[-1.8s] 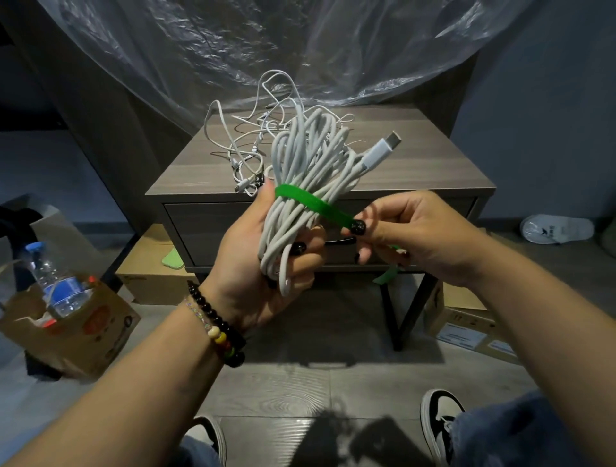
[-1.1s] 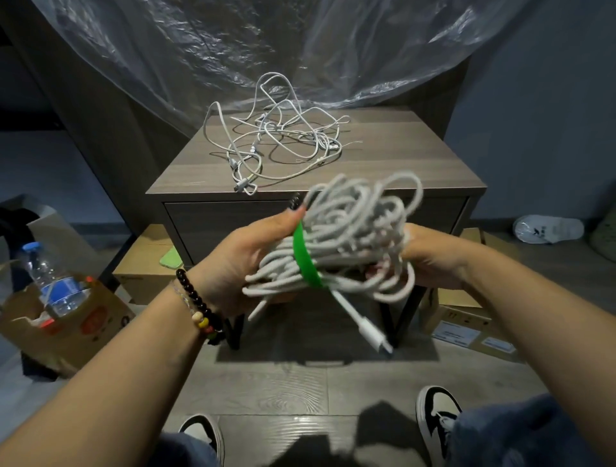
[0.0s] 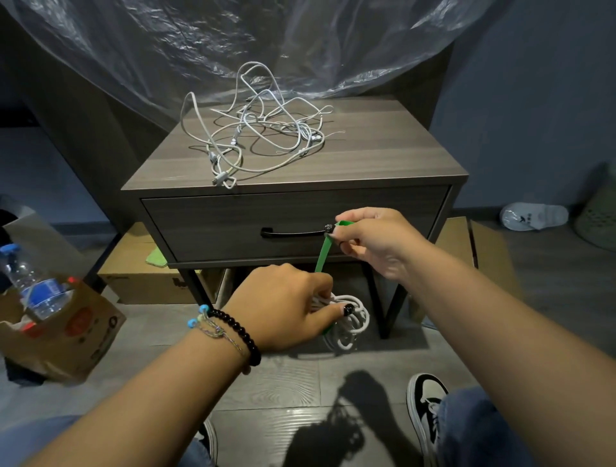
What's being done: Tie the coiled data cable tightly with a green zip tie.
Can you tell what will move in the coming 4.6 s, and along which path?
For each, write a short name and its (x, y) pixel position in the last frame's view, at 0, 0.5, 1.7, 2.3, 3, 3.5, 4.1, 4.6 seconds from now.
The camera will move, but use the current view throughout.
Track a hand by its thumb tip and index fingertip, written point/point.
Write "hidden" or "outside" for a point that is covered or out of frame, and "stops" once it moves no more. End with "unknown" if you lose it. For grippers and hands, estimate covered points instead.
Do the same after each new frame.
coiled white data cable: (342, 320) (332, 288) (332, 255) (325, 252) (296, 245) (307, 237) (314, 256) (317, 310)
green cable tie: (324, 252) (319, 242) (324, 226) (325, 227) (312, 238) (315, 245) (326, 242) (333, 305)
left hand: (351, 300)/(331, 291) (332, 267)/(307, 252) (305, 234)/(300, 233) (309, 235)/(314, 237) (299, 229)/(301, 243) (298, 240)/(312, 249) (319, 240)/(335, 260) (319, 301)/(320, 330)
right hand: (331, 237)/(332, 221) (326, 211)/(344, 186) (337, 180)/(334, 170) (327, 199)/(326, 192) (329, 237)/(320, 235) (355, 255)/(344, 264) (347, 255)/(334, 245) (347, 282)/(336, 269)

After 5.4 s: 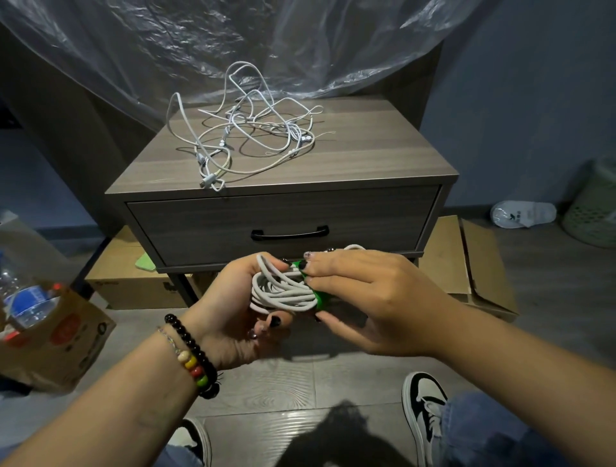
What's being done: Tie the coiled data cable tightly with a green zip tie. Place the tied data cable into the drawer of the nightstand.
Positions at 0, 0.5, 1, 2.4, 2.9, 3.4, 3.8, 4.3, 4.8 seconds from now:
coiled white data cable: (294, 286) (314, 257) (367, 218) (325, 207) (249, 212) (186, 261) (166, 262) (170, 262) (157, 259)
green cable tie: (314, 292) (324, 245) (384, 237) (329, 214) (249, 175) (177, 239) (161, 240) (162, 241) (163, 231)
nightstand drawer with black handle: (289, 227) (289, 227) (289, 227) (293, 290) (275, 319) (271, 343) (285, 344) (285, 344) (291, 327)
left hand: (294, 269)/(302, 296) (311, 240)/(330, 270) (343, 199)/(370, 257) (281, 270)/(264, 223) (190, 276)/(188, 264) (131, 266)/(129, 236) (139, 303)/(169, 245) (143, 279)/(157, 254) (172, 294)/(165, 217)
right hand: (320, 309)/(309, 280) (346, 268)/(329, 250) (392, 245)/(382, 208) (339, 228)/(336, 197) (273, 195)/(257, 208) (198, 249)/(199, 257) (195, 247)/(188, 256) (185, 235)/(205, 244) (309, 270)/(324, 237)

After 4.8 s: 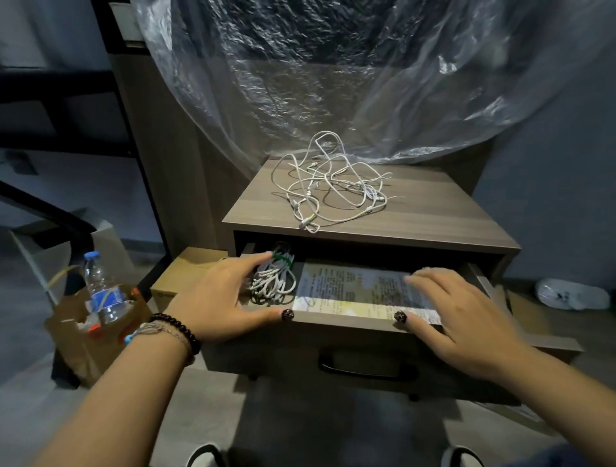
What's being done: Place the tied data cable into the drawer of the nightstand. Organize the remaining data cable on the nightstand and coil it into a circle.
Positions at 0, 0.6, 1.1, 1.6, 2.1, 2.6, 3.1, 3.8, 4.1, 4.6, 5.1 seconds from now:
nightstand drawer with black handle: (366, 359) (360, 300) (357, 276) stops
single white charging cable: (292, 188) (292, 188) (292, 188) (292, 188) (299, 191) (334, 97) (403, 181) (371, 313) (356, 317) (381, 283) (358, 305)
left hand: (290, 309)/(277, 247) (316, 278)/(285, 214) (310, 247)/(286, 223) (311, 232)/(290, 204) (301, 220)/(300, 216) (296, 197)/(296, 189) (344, 230)/(361, 232) (336, 268)/(342, 284) (342, 285)/(356, 307) (320, 226)/(358, 237) (306, 227)/(334, 240)
right hand: (401, 309)/(402, 284) (380, 285)/(400, 220) (373, 259)/(397, 234) (361, 229)/(361, 213) (285, 163)/(289, 162) (373, 107)/(362, 98) (460, 215)/(447, 211) (419, 323)/(361, 294) (386, 297)/(370, 323) (415, 281)/(419, 296) (375, 321)/(361, 321)

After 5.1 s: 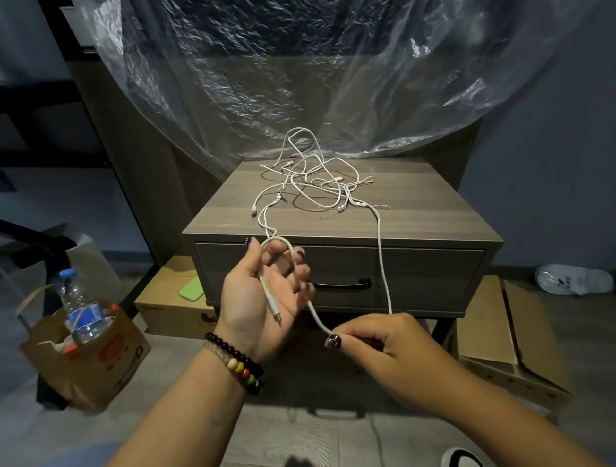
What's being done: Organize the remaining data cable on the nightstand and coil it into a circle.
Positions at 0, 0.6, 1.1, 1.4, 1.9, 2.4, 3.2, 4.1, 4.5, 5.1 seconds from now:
single white charging cable: (318, 320) (307, 341) (310, 330) (335, 364) (352, 335) (338, 301) (305, 207) (305, 166) (309, 191) (341, 234)
left hand: (258, 237)/(285, 251) (262, 241)/(293, 249) (236, 231)/(254, 257) (315, 271)/(318, 312) (352, 294)/(375, 337) (335, 277)/(340, 310) (231, 237)/(240, 249) (219, 261)/(227, 269) (225, 259)/(235, 270) (239, 247)/(249, 261)
right hand: (333, 339)/(320, 338) (319, 357)/(307, 361) (358, 334)/(344, 346) (368, 326)/(357, 325) (376, 306)/(369, 304) (383, 287)/(381, 293) (384, 171)/(378, 172) (405, 28)/(398, 34) (413, 112)/(408, 117) (472, 108)/(463, 99)

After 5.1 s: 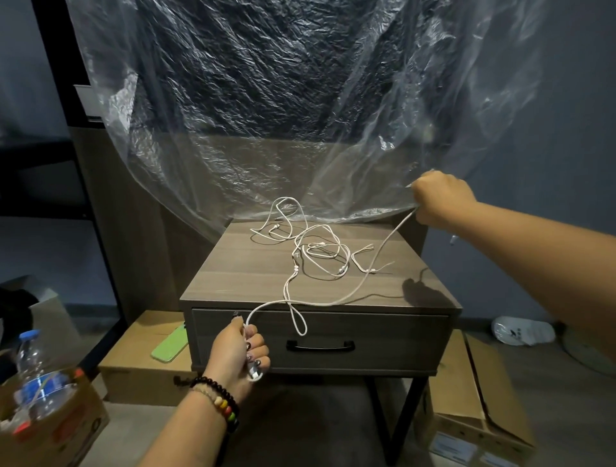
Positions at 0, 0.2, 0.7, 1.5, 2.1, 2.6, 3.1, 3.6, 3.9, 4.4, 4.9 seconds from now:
single white charging cable: (332, 303) (340, 326) (321, 417) (318, 368) (307, 340) (302, 354) (296, 373) (277, 381) (277, 380) (280, 381) (292, 404)
left hand: (239, 315)/(251, 331) (258, 304)/(276, 323) (294, 323)/(309, 344) (328, 343)/(339, 387) (279, 326)/(279, 358) (287, 328)/(296, 347) (295, 358)/(296, 364) (253, 332)/(255, 328) (234, 317)/(242, 334) (257, 312)/(283, 328) (295, 335)/(304, 353)
right hand: (431, 205)/(424, 196) (419, 229)/(407, 234) (369, 380)/(359, 333) (322, 346)/(316, 346) (337, 356)/(346, 372) (324, 389)/(311, 376) (318, 403)/(310, 401) (320, 415)/(309, 420) (342, 402)/(337, 414) (350, 406)/(342, 410) (353, 392)/(346, 386)

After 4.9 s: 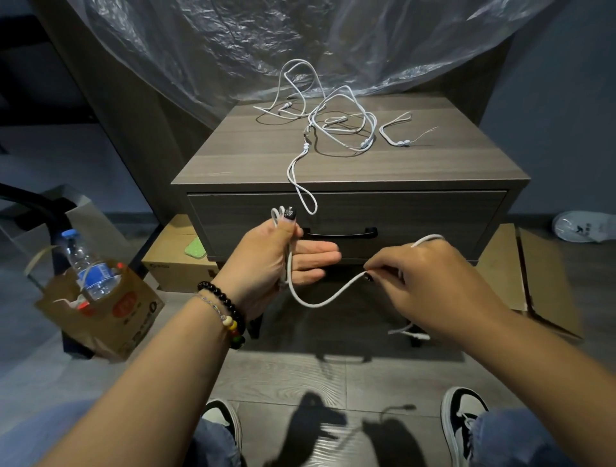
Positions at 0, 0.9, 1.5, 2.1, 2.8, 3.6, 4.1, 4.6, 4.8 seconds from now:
single white charging cable: (294, 284) (341, 286) (343, 274) (343, 271) (337, 272) (313, 222) (302, 243) (306, 244) (286, 247)
left hand: (295, 212)/(306, 230) (351, 250)/(371, 288) (349, 247)/(364, 286) (357, 265)/(359, 288) (339, 280)/(333, 303) (305, 217)/(316, 245) (298, 222)/(314, 232) (306, 215)/(325, 226) (277, 207)/(300, 204)
right hand: (367, 274)/(359, 268) (375, 252)/(374, 242) (369, 253)/(351, 245) (359, 256)/(348, 254) (374, 274)/(364, 230) (368, 263)/(342, 233) (352, 310)/(324, 275) (348, 316)/(330, 280) (334, 309)/(319, 299)

